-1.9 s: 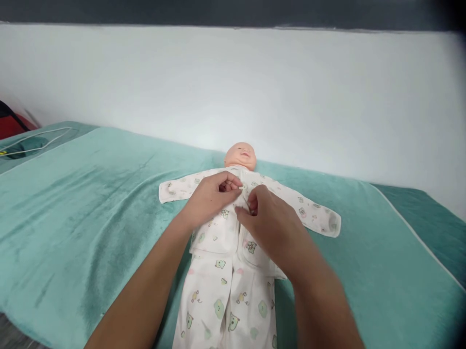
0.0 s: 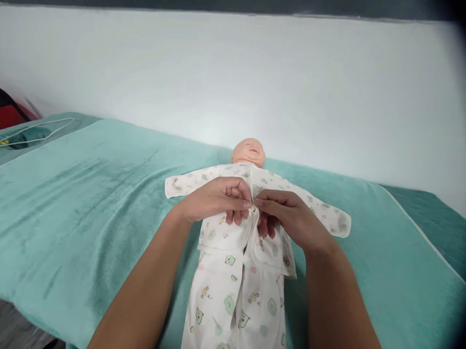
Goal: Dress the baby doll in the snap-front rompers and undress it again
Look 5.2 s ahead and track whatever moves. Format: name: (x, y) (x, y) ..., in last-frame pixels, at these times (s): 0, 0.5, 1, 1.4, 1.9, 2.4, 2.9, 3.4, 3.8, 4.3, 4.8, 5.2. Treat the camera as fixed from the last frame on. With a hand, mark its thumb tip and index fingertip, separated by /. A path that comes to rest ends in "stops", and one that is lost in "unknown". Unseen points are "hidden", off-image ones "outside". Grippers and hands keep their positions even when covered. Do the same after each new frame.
white baby top with green prints: (248, 219) (249, 219) (249, 219) (248, 220) (243, 212) (244, 206) (245, 206) (244, 206) (244, 207) (243, 215) stops
white baby pants with green prints: (236, 304) (236, 304) (236, 304) (236, 304) (236, 304) (236, 304) (236, 304) (236, 304) (236, 304) (236, 304) (233, 307) (232, 339)
left hand: (256, 204)/(249, 205) (257, 208)/(249, 205) (257, 213)/(245, 205) (246, 219)/(246, 220) (214, 174)/(222, 170) (172, 195)/(169, 178) (171, 193)/(173, 179) (161, 187)/(164, 170) (165, 193)/(168, 175) (155, 243)/(164, 225) outside outside
right hand: (253, 199)/(259, 217) (255, 193)/(259, 209) (254, 193)/(256, 209) (263, 191)/(264, 205) (261, 183)/(257, 170) (314, 213)/(321, 204) (337, 221)/(343, 212) (339, 226)/(343, 212) (343, 227)/(346, 212) outside/(277, 315) outside outside

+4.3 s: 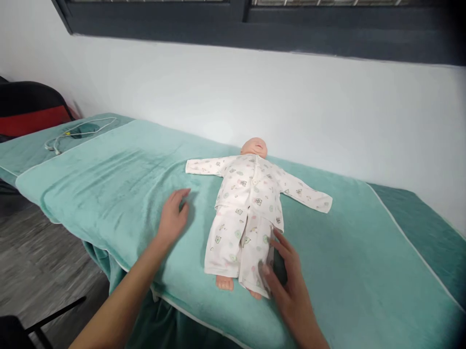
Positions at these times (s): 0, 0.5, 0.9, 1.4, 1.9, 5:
white baby top with green prints: (250, 184) (250, 184) (250, 184) (250, 184) (250, 184) (284, 196)
white baby pants with green prints: (241, 247) (240, 244) (241, 243) (243, 237) stops
left hand: (187, 204)/(193, 193) (208, 275)/(214, 260) (206, 281)/(214, 274) (196, 277)/(206, 271) (229, 180)/(234, 181) (233, 263)/(234, 247)
right hand: (265, 264)/(270, 240) (253, 291)/(261, 295) (240, 293)/(235, 279) (249, 299)/(245, 300) (276, 190)/(273, 192) (210, 302)/(254, 226)

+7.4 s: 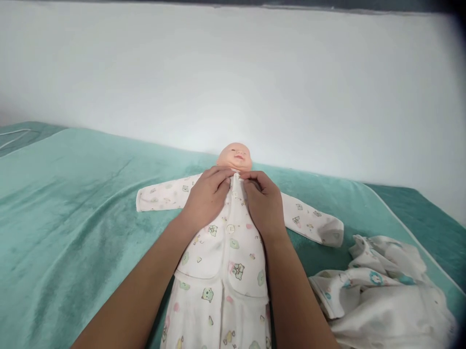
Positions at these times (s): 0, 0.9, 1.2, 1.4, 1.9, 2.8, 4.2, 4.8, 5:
white baby top with green prints: (227, 231) (230, 239) (232, 237) (232, 234) (232, 234) (221, 289) (225, 278) (225, 276) (223, 274)
left hand: (227, 179)/(241, 174) (228, 180)/(242, 169) (229, 179)/(243, 174) (229, 179)/(245, 175) (226, 182)/(246, 179) (224, 197)/(236, 195) (219, 199)/(236, 191) (219, 202)/(242, 200) (220, 205)/(243, 206)
right hand: (249, 182)/(242, 179) (250, 183)/(244, 172) (255, 184)/(242, 178) (253, 185)/(238, 183) (254, 185)/(242, 176) (255, 211)/(238, 204) (243, 211)/(230, 202) (242, 213)/(235, 194) (243, 215)/(236, 199)

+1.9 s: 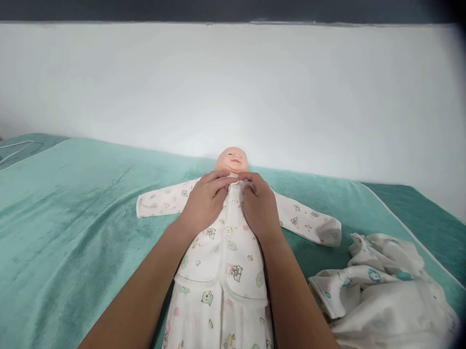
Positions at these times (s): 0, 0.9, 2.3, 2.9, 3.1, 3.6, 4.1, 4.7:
white baby top with green prints: (226, 233) (212, 289) (216, 276) (216, 275) (215, 272) (211, 275) (207, 286) (208, 286)
left hand: (223, 185)/(242, 181) (221, 200)/(233, 197) (216, 202)/(233, 194) (216, 204)/(238, 202) (218, 207)/(240, 208) (216, 204)/(232, 203) (227, 229)/(227, 233) (229, 233)/(218, 235)
right hand: (251, 188)/(238, 178) (251, 213)/(235, 206) (240, 212)/(227, 204) (239, 215)/(232, 196) (240, 216)/(233, 201) (240, 215)/(238, 204) (256, 210)/(259, 207) (236, 216)/(233, 239)

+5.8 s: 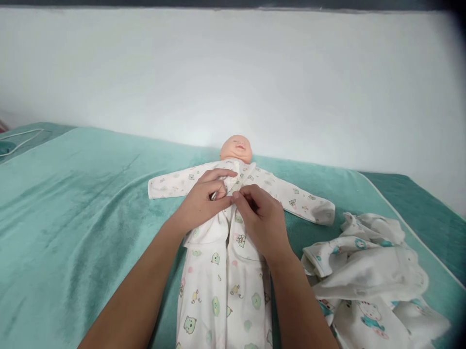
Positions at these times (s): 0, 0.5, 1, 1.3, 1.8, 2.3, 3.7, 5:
white baby top with green prints: (229, 214) (240, 218) (273, 211) (261, 196) (266, 232) (276, 232) (158, 214) (170, 214)
left hand: (232, 196)/(214, 203) (215, 182)/(214, 177) (185, 174)/(182, 166) (206, 174)/(209, 167) (200, 170)/(207, 164) (183, 172)/(192, 165) (180, 176)/(188, 167) (177, 185)/(183, 165)
right hand: (236, 194)/(240, 204) (241, 191)/(247, 195) (288, 181)/(286, 182) (260, 184)/(262, 167) (264, 177)/(257, 166) (286, 181)/(286, 168) (196, 179)/(199, 174) (268, 193)/(263, 176)

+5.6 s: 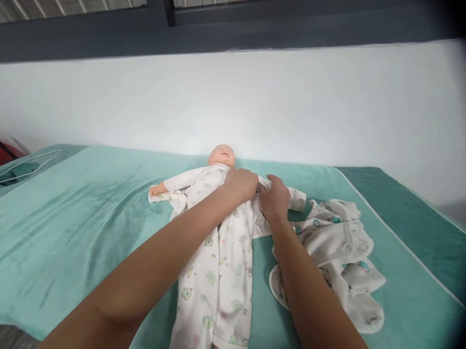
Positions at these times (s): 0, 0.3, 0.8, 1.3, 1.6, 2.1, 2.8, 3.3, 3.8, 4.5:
baby doll: (222, 158) (222, 158) (213, 156) (201, 151) (204, 154) (208, 157) stops
white baby top with green prints: (260, 213) (267, 216) (267, 209) (265, 210) (271, 212) (270, 210) (246, 208) stops
white baby pants with green prints: (218, 258) (218, 258) (218, 258) (218, 258) (218, 258) (218, 258) (218, 258) (203, 256) (201, 258) (201, 266)
left hand: (250, 186)/(249, 189) (258, 188)/(258, 188) (246, 180)/(251, 175) (229, 174)/(242, 167) (230, 178)/(243, 172) (240, 184)/(246, 178) (183, 186)/(184, 180) (183, 188)/(184, 179) (190, 195)/(185, 179) (191, 196)/(185, 185)
right hand: (264, 186)/(266, 176) (265, 185)/(261, 179) (273, 186)/(272, 172) (278, 186)/(281, 175) (277, 182)/(275, 176) (276, 180)/(274, 176) (243, 185)/(243, 176) (227, 182)/(226, 174) unknown

